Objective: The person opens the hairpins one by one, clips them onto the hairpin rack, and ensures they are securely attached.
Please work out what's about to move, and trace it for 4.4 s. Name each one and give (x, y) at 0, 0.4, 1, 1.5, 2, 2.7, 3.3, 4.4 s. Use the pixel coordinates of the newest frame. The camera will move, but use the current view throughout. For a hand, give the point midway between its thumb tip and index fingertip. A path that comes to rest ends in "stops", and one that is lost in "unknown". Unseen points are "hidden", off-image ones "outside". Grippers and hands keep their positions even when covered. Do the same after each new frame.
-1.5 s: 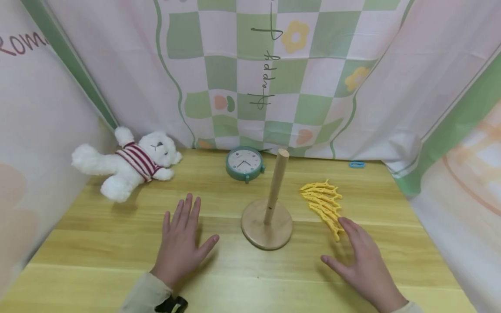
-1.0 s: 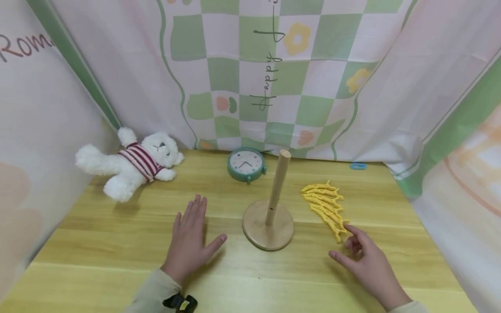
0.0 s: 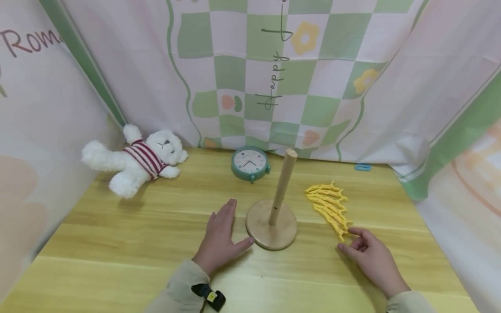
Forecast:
wooden rack with round base and pole: (275, 211) (275, 211) (272, 211) (261, 205) stops
yellow hairpin: (331, 223) (331, 223) (331, 226) (334, 229) (332, 230) (323, 228) (312, 224) (290, 215)
left hand: (255, 219) (271, 224) (271, 224) (261, 219) (262, 218) unknown
right hand: (353, 237) (353, 238) (349, 242) (354, 242) (357, 239) (344, 239) (333, 237) (308, 226)

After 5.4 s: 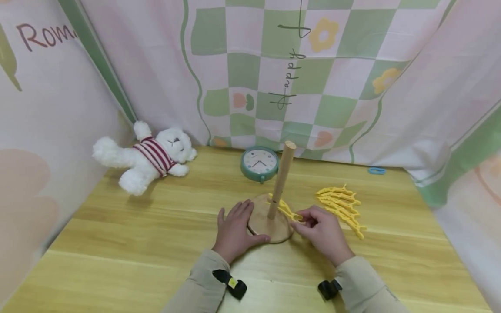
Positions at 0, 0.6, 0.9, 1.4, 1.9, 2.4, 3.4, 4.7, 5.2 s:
yellow hairpin: (287, 210) (280, 207) (294, 214) (300, 219) (297, 220) (292, 218) (281, 213) stops
right hand: (303, 221) (299, 218) (312, 226) (319, 232) (318, 232) (311, 230) (301, 224) (299, 222) (307, 223)

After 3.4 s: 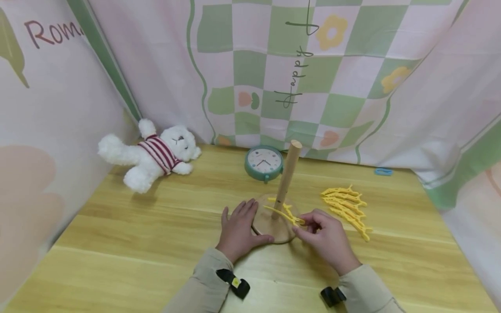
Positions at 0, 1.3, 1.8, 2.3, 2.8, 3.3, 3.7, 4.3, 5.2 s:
right hand: (305, 225) (304, 223) (312, 224) (322, 224) (341, 223) (359, 221) (368, 222) (377, 229) (369, 234)

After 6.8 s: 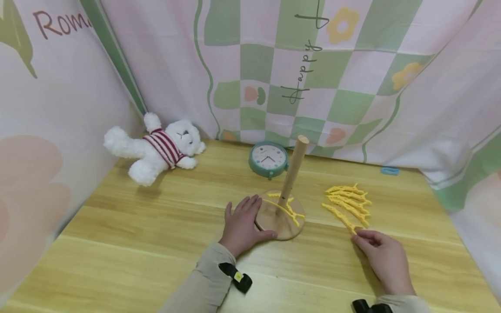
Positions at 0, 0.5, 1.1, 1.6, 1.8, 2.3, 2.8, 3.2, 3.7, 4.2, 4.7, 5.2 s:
yellow hairpin: (341, 217) (329, 221) (330, 220) (330, 216) (326, 214) (313, 208) (304, 205) (297, 203) (290, 202) (290, 202) (292, 204) (293, 205)
right hand: (365, 233) (355, 237) (354, 231) (358, 227) (356, 226) (342, 219) (331, 216) (323, 213) (315, 212) stops

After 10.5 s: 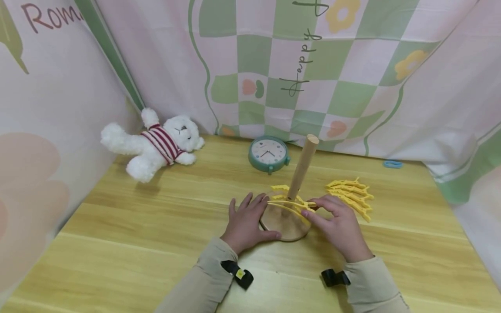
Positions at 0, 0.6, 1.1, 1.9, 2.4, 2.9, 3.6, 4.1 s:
right hand: (314, 208) (315, 208) (316, 209) (315, 211) (335, 203) (369, 203) (375, 215) (376, 215)

